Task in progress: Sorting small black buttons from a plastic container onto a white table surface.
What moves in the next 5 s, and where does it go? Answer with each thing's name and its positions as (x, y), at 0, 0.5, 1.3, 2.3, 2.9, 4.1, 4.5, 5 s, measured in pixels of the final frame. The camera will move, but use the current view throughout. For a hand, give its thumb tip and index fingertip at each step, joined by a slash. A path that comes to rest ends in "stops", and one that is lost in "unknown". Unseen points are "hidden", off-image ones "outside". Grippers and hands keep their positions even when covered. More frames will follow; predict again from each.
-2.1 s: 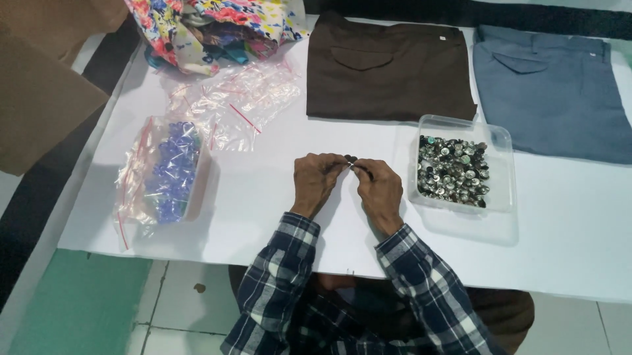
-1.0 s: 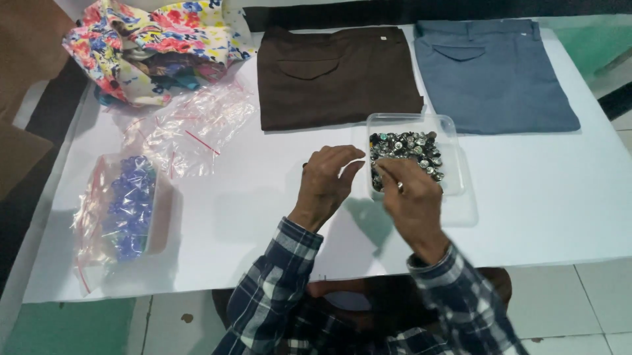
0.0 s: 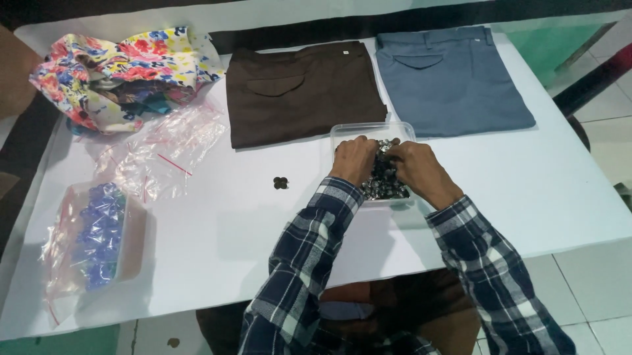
small black button: hidden hidden hidden (288, 184) (274, 191) stops
small black button: hidden hidden hidden (294, 186) (283, 190) stops
left hand: (364, 154)/(370, 153) (362, 157)/(365, 157) (369, 157)/(370, 158) (287, 187)/(285, 178) (264, 193)/(268, 190) (269, 197)/(260, 184) (323, 174)/(326, 165) (344, 158)/(357, 153)
right hand: (396, 160)/(386, 154) (389, 161)/(383, 154) (389, 157)/(384, 152) (293, 188)/(288, 184) (283, 192)/(282, 187) (280, 192)/(285, 179) (359, 166)/(357, 162) (368, 155)/(370, 154)

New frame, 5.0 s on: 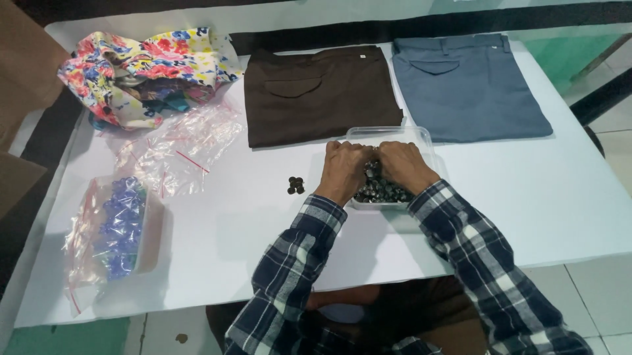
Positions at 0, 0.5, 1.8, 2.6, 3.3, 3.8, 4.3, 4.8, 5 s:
small black button: hidden hidden hidden hidden (362, 156) (287, 207) (286, 199) (287, 195) (288, 194)
small black button: hidden hidden (402, 152) (401, 155) (370, 159) (303, 208) (298, 197) stops
left hand: (359, 162)/(372, 157) (362, 158)/(375, 155) (375, 154)/(375, 153) (383, 152)/(390, 147) (363, 158)/(366, 146) (286, 207)/(288, 202) (288, 204)/(282, 194) (288, 199)/(284, 187) (289, 199)/(285, 187)
right hand: (382, 160)/(385, 159) (398, 159)/(391, 152) (406, 155)/(400, 148) (403, 162)/(397, 153) (375, 160)/(369, 149) (307, 208)/(302, 204) (302, 198)/(302, 187) stops

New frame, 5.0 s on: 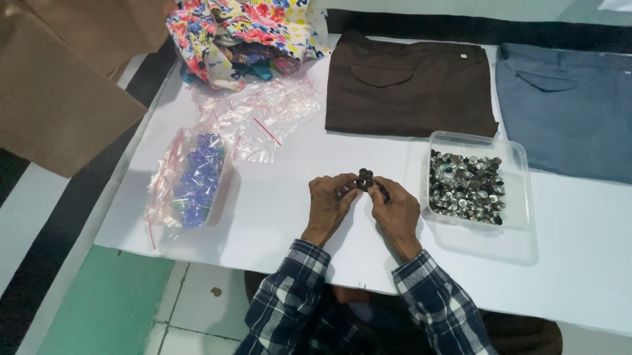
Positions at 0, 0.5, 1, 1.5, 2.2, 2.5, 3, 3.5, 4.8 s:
small clear zip bag: hidden hidden hidden hidden (294, 181) (323, 190) (355, 188) (344, 185) (349, 173)
left hand: (358, 191)/(357, 178) (359, 193)/(355, 178) (312, 190)/(312, 179) (268, 172)/(263, 160) (287, 175)/(281, 158) (304, 183)/(295, 165) (341, 195)/(344, 186) (332, 184)/(329, 183) (339, 189)/(345, 184)
right hand: (373, 189)/(376, 179) (371, 190)/(375, 179) (348, 200)/(347, 190) (269, 176)/(255, 149) (311, 166)/(307, 162) (335, 189)/(337, 173) (384, 178)/(377, 176) (354, 189)/(364, 175) (361, 194)/(352, 181)

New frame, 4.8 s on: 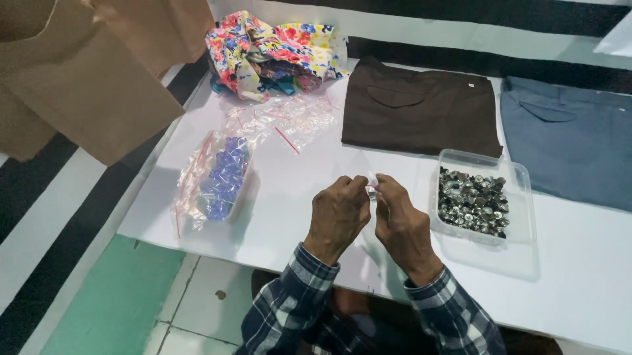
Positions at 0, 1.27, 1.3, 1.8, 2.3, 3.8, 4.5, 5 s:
small clear zip bag: (369, 179) (359, 171) (359, 172) (359, 171) (361, 174) (354, 169) (359, 178) (350, 174)
small black button: (380, 200) (380, 200) (380, 200) (377, 204) (375, 171) hidden hidden hidden
left hand: (359, 194)/(365, 189) (354, 166)/(353, 166) (351, 165)/(352, 166) (348, 163)/(352, 160) (357, 160)/(357, 158) (350, 160)/(348, 158) (360, 163)/(353, 160) (349, 159)/(342, 159)
right hand: (380, 199)/(373, 185) (384, 186)/(380, 169) (388, 184)/(384, 168) (380, 205)/(380, 195) (382, 170)/(374, 163) (381, 196)/(377, 187) (374, 172)/(367, 169) (383, 181)/(379, 173)

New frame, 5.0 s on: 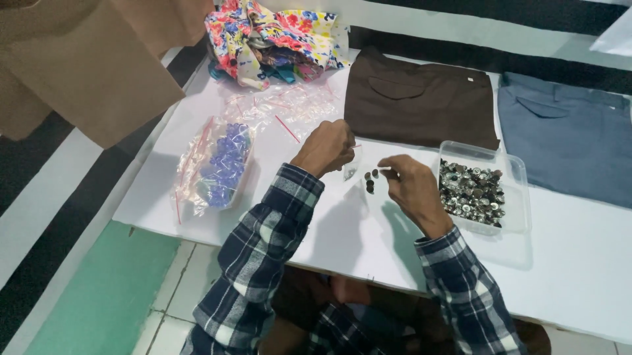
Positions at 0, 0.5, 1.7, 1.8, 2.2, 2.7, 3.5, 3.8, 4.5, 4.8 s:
small clear zip bag: (352, 164) (352, 165) (346, 169) (348, 170) (355, 176) (351, 176) (361, 198) (354, 205) (287, 180) (213, 168)
left hand: (351, 149)/(344, 148) (352, 151)/(347, 151) (347, 157)/(343, 155) (347, 157)/(345, 156) (359, 162)/(352, 156) (350, 155)/(352, 155) (365, 186)/(368, 180) (364, 191)/(367, 190) (271, 159)/(274, 156) (190, 160)/(188, 157)
right hand: (384, 171)/(381, 163) (373, 186)/(372, 176) (369, 182)/(366, 178) (372, 177)/(369, 173) (362, 166)/(355, 162) (371, 161)/(370, 146) (372, 183)/(369, 180) (371, 189)/(367, 186) (300, 186)/(300, 169) (231, 166)/(237, 152)

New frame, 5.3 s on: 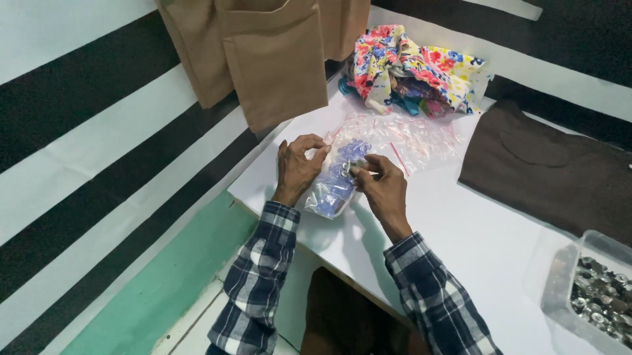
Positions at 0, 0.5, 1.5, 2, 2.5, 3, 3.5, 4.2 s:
small clear zip bag: (343, 167) (339, 167) (327, 160) (326, 157) (333, 163) (329, 167) stops
left hand: (331, 148)/(327, 147) (326, 139)/(325, 138) (301, 121)/(307, 129) (313, 123)/(315, 133) (310, 123)/(312, 132) (425, 176)/(426, 168) (618, 305)/outside (600, 293)/(609, 299)
right hand: (354, 169)/(366, 157) (338, 189)/(357, 163) (328, 193)/(341, 166) (318, 182)/(326, 160) (350, 187)/(355, 164) (455, 226)/(457, 217) outside outside/(628, 298)

